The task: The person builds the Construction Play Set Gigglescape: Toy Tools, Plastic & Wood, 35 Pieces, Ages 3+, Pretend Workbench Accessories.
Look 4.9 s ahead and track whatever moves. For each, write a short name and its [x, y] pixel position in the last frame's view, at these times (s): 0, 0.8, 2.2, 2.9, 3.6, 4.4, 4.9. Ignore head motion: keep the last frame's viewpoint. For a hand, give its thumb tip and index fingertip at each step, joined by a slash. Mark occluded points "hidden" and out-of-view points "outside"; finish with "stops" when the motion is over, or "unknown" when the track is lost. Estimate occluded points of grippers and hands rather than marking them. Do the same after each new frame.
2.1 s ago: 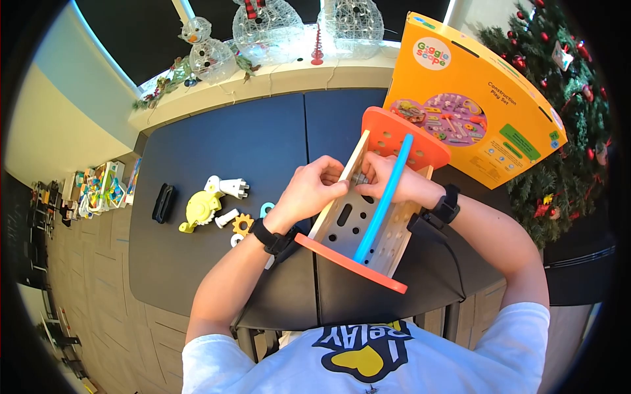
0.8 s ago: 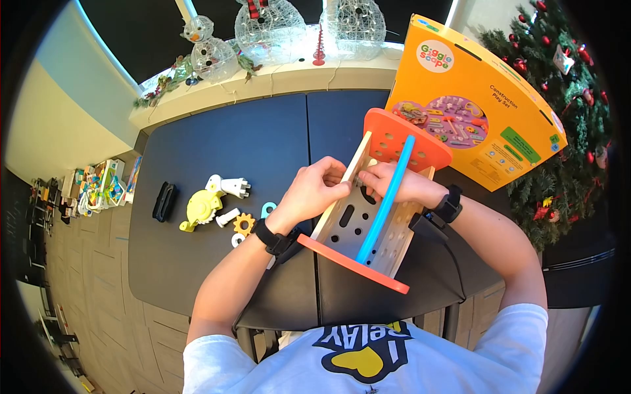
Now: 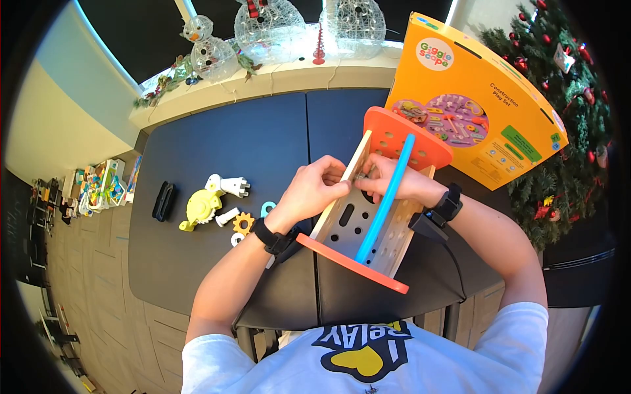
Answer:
wooden toy toolbox with red ends and blue handle: [372, 205] [371, 205] hidden [373, 205] [372, 204] [378, 203] [360, 191]
right hand: [359, 173]/[364, 176] [358, 180]/[365, 182] [358, 178]/[363, 179] [358, 177]/[364, 180] [358, 174]/[362, 183] [446, 139]/[448, 141] [448, 157]/[441, 144]

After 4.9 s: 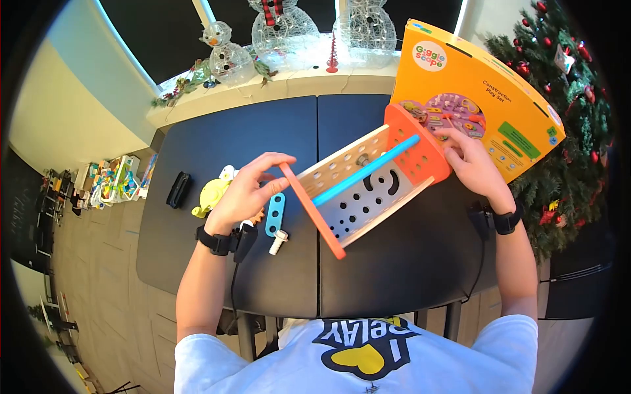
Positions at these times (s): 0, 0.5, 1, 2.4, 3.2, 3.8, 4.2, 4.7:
wooden toy toolbox with red ends and blue handle: [363, 183] [357, 185] [363, 160] [357, 161] stops
gray toy bolt: hidden hidden [379, 108] [385, 186] stops
orange toy gear: [258, 216] [258, 216] [258, 216] [258, 216] [258, 216] [247, 211] [237, 204] [274, 225]
white toy bolt: hidden hidden hidden hidden [229, 198] [219, 198] [220, 208] [283, 207]
left hand: [290, 179]/[292, 162] [281, 149]/[301, 176] [262, 121]/[296, 132] [267, 180]/[278, 173] [223, 208]/[217, 199] [221, 204]/[218, 187] [220, 216]/[211, 198] [290, 236]/[274, 209]
right hand: [444, 149]/[438, 138] [427, 137]/[405, 151] [458, 128]/[427, 123] [426, 183]/[428, 141] [280, 250]/[264, 230] [248, 216]/[256, 206] [247, 213]/[235, 192] [294, 246]/[276, 234]

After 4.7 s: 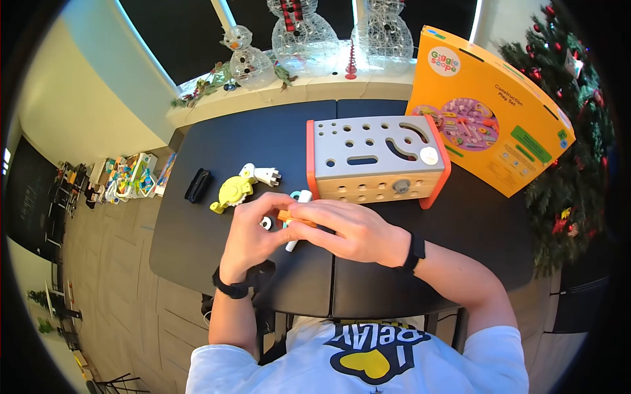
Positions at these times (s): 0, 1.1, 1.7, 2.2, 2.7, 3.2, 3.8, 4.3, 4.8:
orange toy gear: [293, 218] [365, 203] [369, 197] [370, 191] [370, 187] [366, 183] [357, 184] stops
white toy bolt: [303, 200] [364, 202] [367, 201] [366, 195] [366, 191] [363, 192] [358, 191] stops
yellow toy circular saw with white mount: [239, 188] [239, 188] [239, 188] [239, 188] [239, 188] [239, 188] [239, 188] [239, 188] [242, 172]
left hand: [307, 229]/[294, 203] [365, 214]/[367, 169] [361, 209]/[367, 164] [360, 198]/[365, 164] [358, 193]/[365, 162] [356, 187]/[356, 153] [284, 211]/[277, 201] [280, 215]/[270, 210] [236, 195]/[221, 179]
right hand: [312, 238]/[295, 224] [371, 216]/[368, 197] [373, 209]/[370, 193] [371, 201]/[372, 186] [371, 199]/[378, 183] [391, 196]/[397, 182] [400, 167]/[405, 136] stops

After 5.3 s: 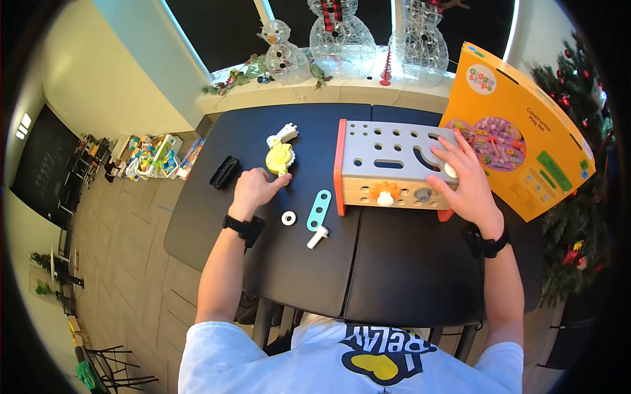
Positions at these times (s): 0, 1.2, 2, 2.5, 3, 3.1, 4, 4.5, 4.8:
wooden toy toolbox with red ends and blue handle: [396, 165] [391, 169] [391, 169] [392, 167] [391, 167] [391, 167] [405, 176] [400, 176] [397, 176]
gray toy bolt: [423, 194] [417, 197] [417, 198] [415, 196] [416, 196] [416, 197] [440, 195] stops
orange toy gear: [385, 192] [377, 195] [378, 194] [376, 192] [377, 193] [377, 195] [406, 202] stops
white toy bolt: [385, 199] [378, 202] [377, 202] [375, 200] [376, 201] [376, 202] [407, 209] stops
yellow toy circular saw with white mount: [281, 155] [341, 104] [358, 117] [350, 113] [338, 115] [337, 118] [377, 128] [393, 124] [402, 123]
white toy bolt: [317, 237] [317, 237] [317, 237] [317, 237] [317, 237] [317, 237] [317, 237] [323, 232] [319, 176]
left hand: [287, 179]/[264, 185] [323, 113]/[324, 99] [346, 139]/[352, 123] [352, 160]/[334, 89] [352, 129]/[353, 93] [353, 131]/[352, 96] [311, 195]/[308, 187] [326, 238]/[325, 225] [321, 177]/[315, 167]
right hand: [429, 180]/[436, 151] [423, 184]/[430, 154] [422, 184]/[431, 157] [421, 185]/[430, 155] [422, 187]/[429, 154] [423, 186]/[428, 154] [447, 181]/[442, 152] [448, 183]/[439, 152] [447, 188]/[439, 152]

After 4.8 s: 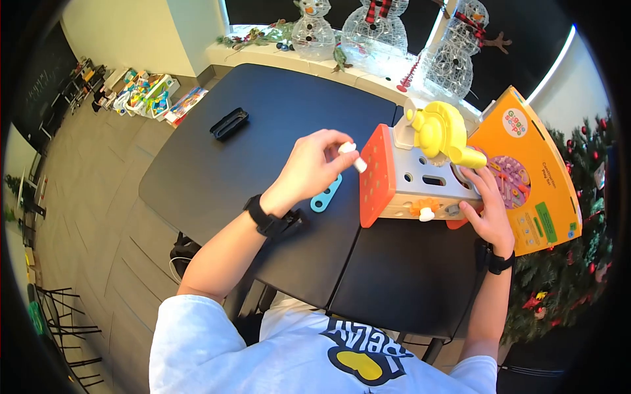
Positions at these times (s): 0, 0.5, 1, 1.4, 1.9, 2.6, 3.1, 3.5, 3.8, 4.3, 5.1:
wooden toy toolbox with red ends and blue handle: [419, 180] [418, 180] [427, 177] [427, 169] [412, 173] [425, 189] stops
gray toy bolt: [453, 210] hidden hidden hidden hidden hidden [447, 159] stops
orange toy gear: [423, 208] [423, 208] [417, 202] [431, 153] [416, 138] [416, 144] stops
white toy bolt: [426, 215] [426, 215] [433, 179] [436, 147] [419, 131] [420, 137] stops
yellow toy circular saw with white mount: [440, 133] [438, 133] [428, 112] [401, 73] [387, 93] [393, 111] stops
white toy bolt: [353, 157] [364, 145] [374, 143] [367, 137] hidden hidden hidden hidden hidden [358, 168] [370, 172]
white toy nut: hidden hidden hidden hidden hidden [292, 193] [356, 168] [400, 181] [402, 185] [384, 181] [377, 175]
left hand: [355, 158]/[348, 146] [365, 148]/[358, 138] [366, 145]/[368, 141] [359, 143]/[363, 137] [359, 155]/[358, 154] [306, 184]/[304, 172] [361, 183]/[365, 158] [399, 190]/[410, 172] [397, 198]/[404, 178] [357, 153]/[352, 152] [355, 164]/[356, 162]
right hand: [464, 206]/[465, 172] [441, 226]/[442, 178] [424, 211]/[416, 177] [434, 184]/[422, 120] [420, 170]/[398, 116] [421, 188]/[418, 159] [408, 194]/[411, 173] [406, 193]/[406, 167] [405, 192]/[404, 176] [390, 186]/[388, 178] [383, 180]/[380, 170]

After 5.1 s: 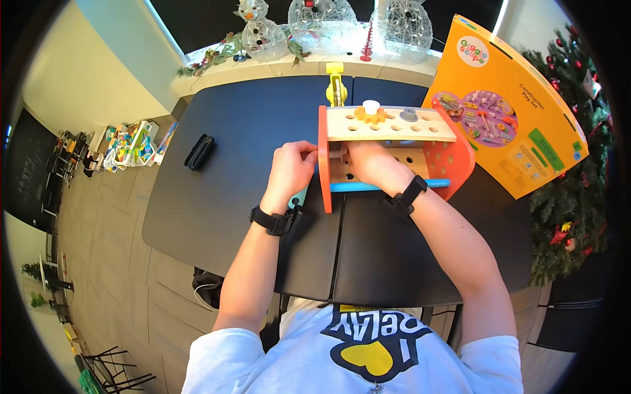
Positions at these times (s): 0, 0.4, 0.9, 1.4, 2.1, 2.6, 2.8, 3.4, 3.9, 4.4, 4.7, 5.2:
right hand: [351, 158]/[346, 149] [349, 158]/[343, 149] [350, 157]/[344, 144] [348, 159]/[343, 148] [348, 163]/[341, 150] [348, 161]/[343, 152] [348, 166]/[343, 154] [349, 163]/[342, 146] [344, 163]/[341, 142] [347, 159]/[343, 149] [347, 157]/[340, 147] [332, 154]/[334, 153]

